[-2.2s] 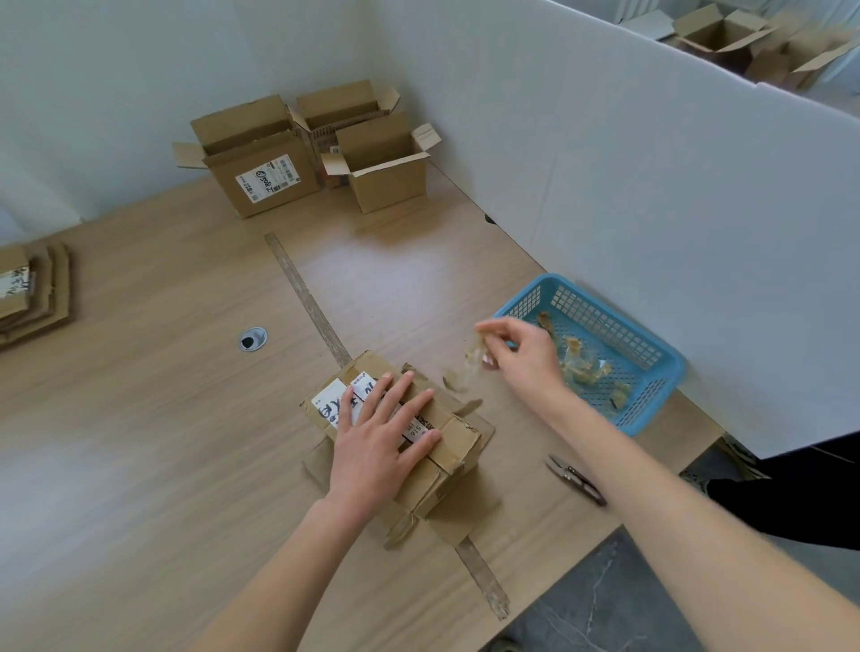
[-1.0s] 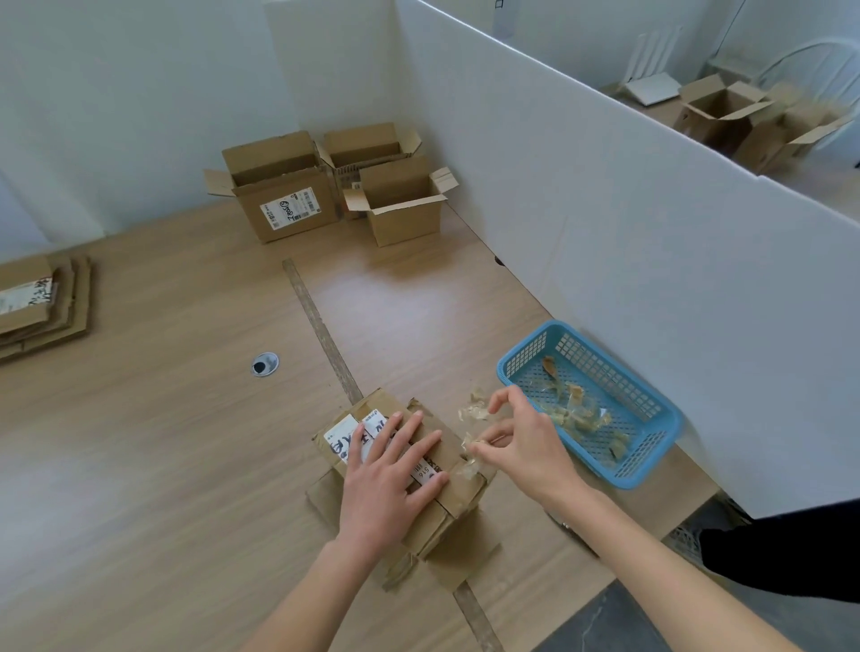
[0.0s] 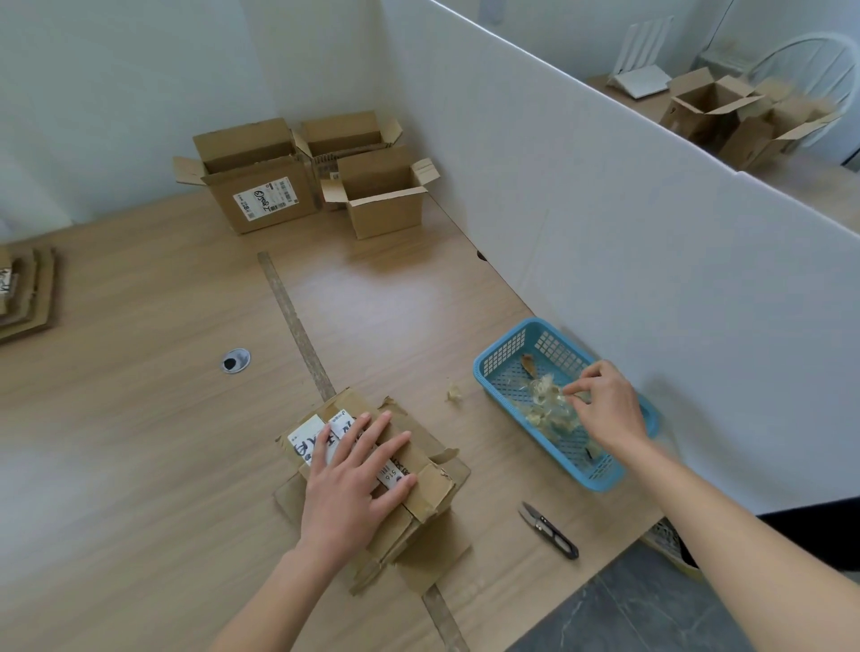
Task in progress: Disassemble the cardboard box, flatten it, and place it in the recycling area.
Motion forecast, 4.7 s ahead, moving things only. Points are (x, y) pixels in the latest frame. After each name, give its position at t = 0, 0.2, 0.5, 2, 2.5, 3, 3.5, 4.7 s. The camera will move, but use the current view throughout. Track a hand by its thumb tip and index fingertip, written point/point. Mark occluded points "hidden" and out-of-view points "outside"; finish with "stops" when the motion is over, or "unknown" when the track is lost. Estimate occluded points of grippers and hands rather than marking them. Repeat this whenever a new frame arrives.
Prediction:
cardboard box with black logo: (380, 487) (380, 488) (380, 487) (344, 527) (290, 408) (316, 489) stops
crumpled strip of clear tape: (548, 401) (550, 397) (572, 393) stops
left hand: (410, 471)/(404, 432) (409, 471)/(403, 431) (408, 466)/(397, 424) (312, 486)/(261, 464) (192, 409)/(166, 377) (176, 590)/(191, 527) (307, 480)/(286, 446) (296, 506)/(248, 459)
right hand: (568, 400)/(564, 396) (559, 397)/(551, 382) (456, 438)/(452, 412) (348, 493)/(428, 405) (380, 411)/(340, 365) (329, 554)/(325, 529) (328, 492)/(333, 455) (365, 493)/(378, 440)

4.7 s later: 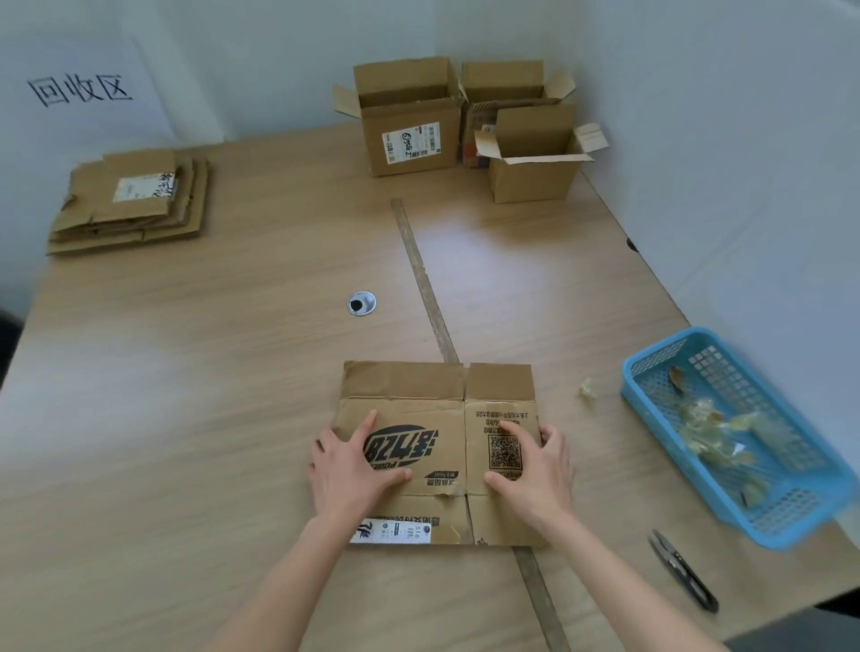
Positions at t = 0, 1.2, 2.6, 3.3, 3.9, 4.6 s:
cardboard box with black logo: (441, 454) outside outside (156, 210) (158, 224) (158, 202)

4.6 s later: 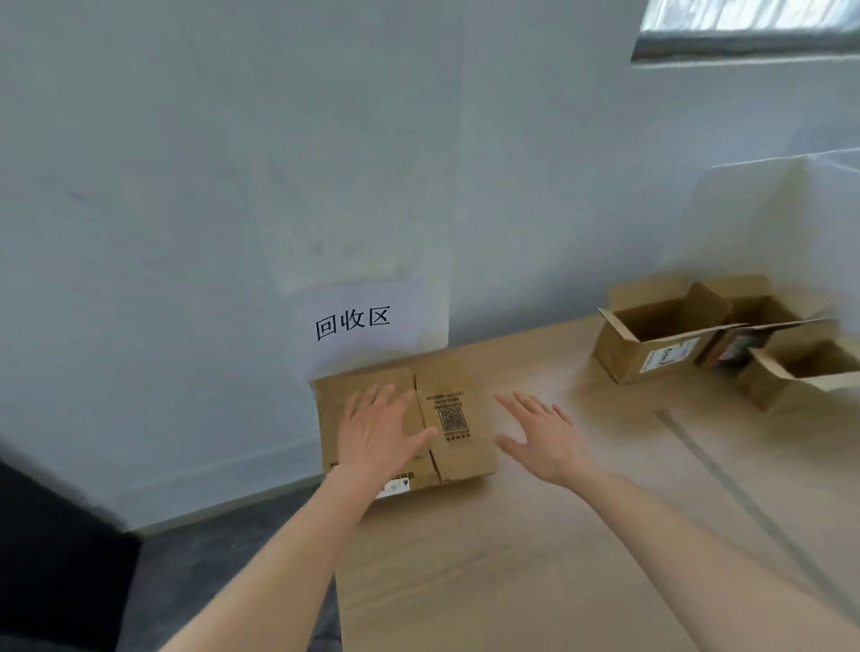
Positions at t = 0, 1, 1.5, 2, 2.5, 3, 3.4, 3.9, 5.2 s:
small plain cardboard box: (804, 370) (804, 370) (804, 370) (804, 370) (804, 370) (804, 369) outside outside outside

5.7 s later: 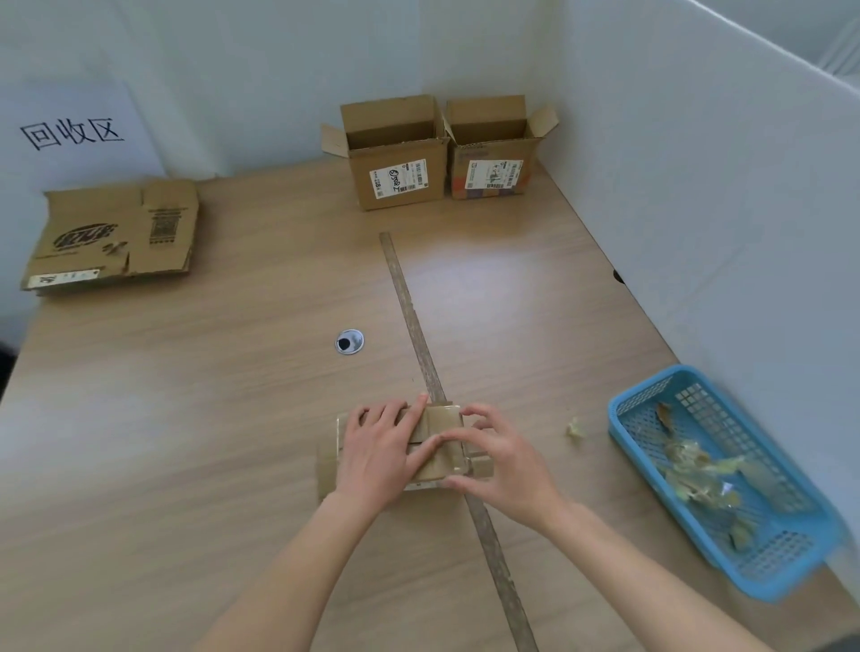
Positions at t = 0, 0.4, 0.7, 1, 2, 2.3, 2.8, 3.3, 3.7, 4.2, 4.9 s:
right hand: (444, 480)/(442, 436) (462, 479)/(461, 476) (460, 480)/(464, 479) (462, 477)/(464, 484) (476, 481)/(467, 483) (465, 476)/(466, 482) (464, 480)/(460, 483) (479, 464)/(476, 441) (455, 489)/(470, 474) (481, 443)/(483, 447) (470, 465)/(444, 445)

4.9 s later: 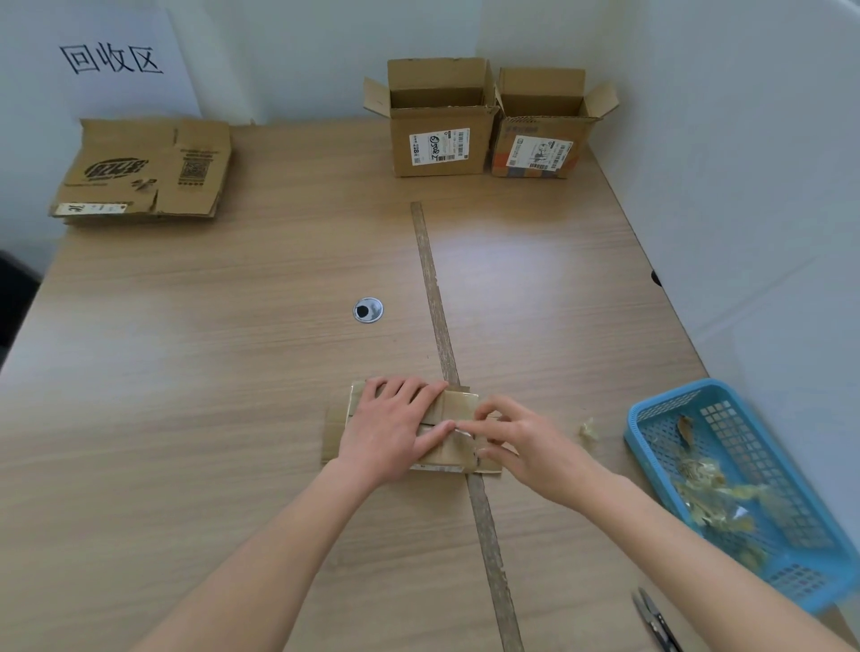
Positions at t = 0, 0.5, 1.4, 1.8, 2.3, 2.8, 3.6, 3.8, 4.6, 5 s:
small plain cardboard box: (411, 428) (413, 427) (413, 428) (416, 425) (415, 429) (415, 427) (413, 430) (411, 431) (421, 428) (476, 434)
thin piece of clear tape: hidden (472, 394) (473, 401) (479, 392) (466, 395) (480, 394) (463, 460) (474, 471) (712, 426) (700, 461)
left hand: (449, 418)/(441, 385) (449, 418)/(440, 384) (448, 418)/(438, 386) (449, 418)/(440, 384) (449, 422)/(439, 389) (449, 421)/(440, 388) (448, 423)/(439, 390) (447, 424)/(439, 391) (454, 418)/(438, 385) (517, 422)/(495, 392)
right hand: (479, 450)/(455, 427) (485, 380)/(482, 365) (469, 421)/(473, 404) (481, 372)/(481, 379) (471, 400)/(456, 385) (480, 378)/(486, 382) (460, 424)/(463, 419) (471, 445)/(469, 421) (688, 431)/(717, 432) (696, 453)/(688, 434)

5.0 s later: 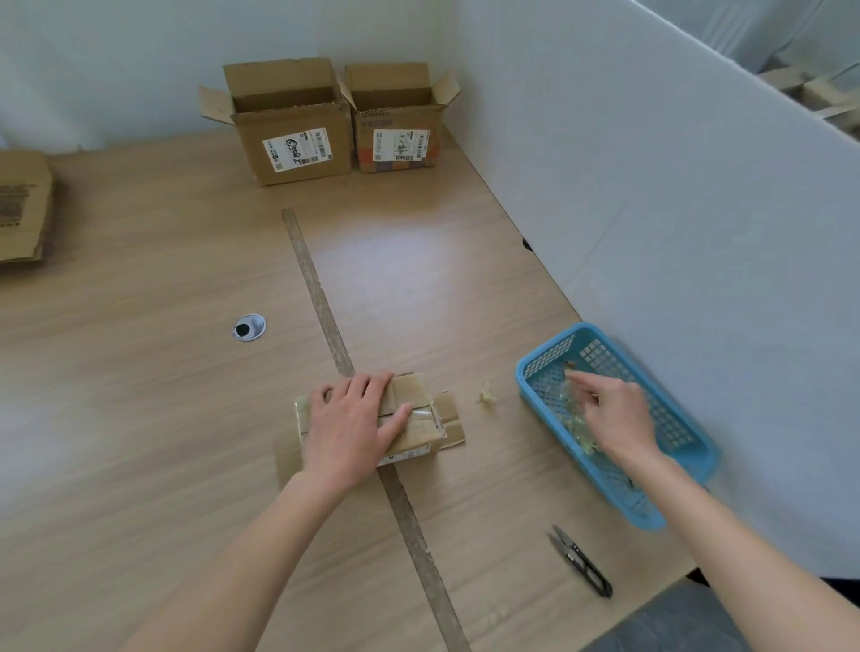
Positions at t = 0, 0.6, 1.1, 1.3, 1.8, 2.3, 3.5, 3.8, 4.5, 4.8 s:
small plain cardboard box: (372, 423) (376, 422) (374, 421) (374, 421) (375, 416) (374, 420) (387, 420) stops
left hand: (406, 401)/(386, 378) (408, 402)/(387, 380) (407, 401)/(388, 380) (408, 402)/(389, 379) (432, 440)/(397, 365) (418, 458)/(402, 374) (421, 467)/(410, 376) (421, 465)/(410, 374) (425, 471)/(418, 380) (425, 469)/(418, 378)
right hand: (573, 389)/(566, 375) (582, 373)/(574, 363) (588, 379)/(573, 362) (591, 394)/(562, 376) (447, 413)/(438, 380) (439, 421)/(432, 385) (447, 424)/(440, 392) (447, 420)/(440, 390) (450, 429)/(446, 397) (448, 424)/(445, 394)

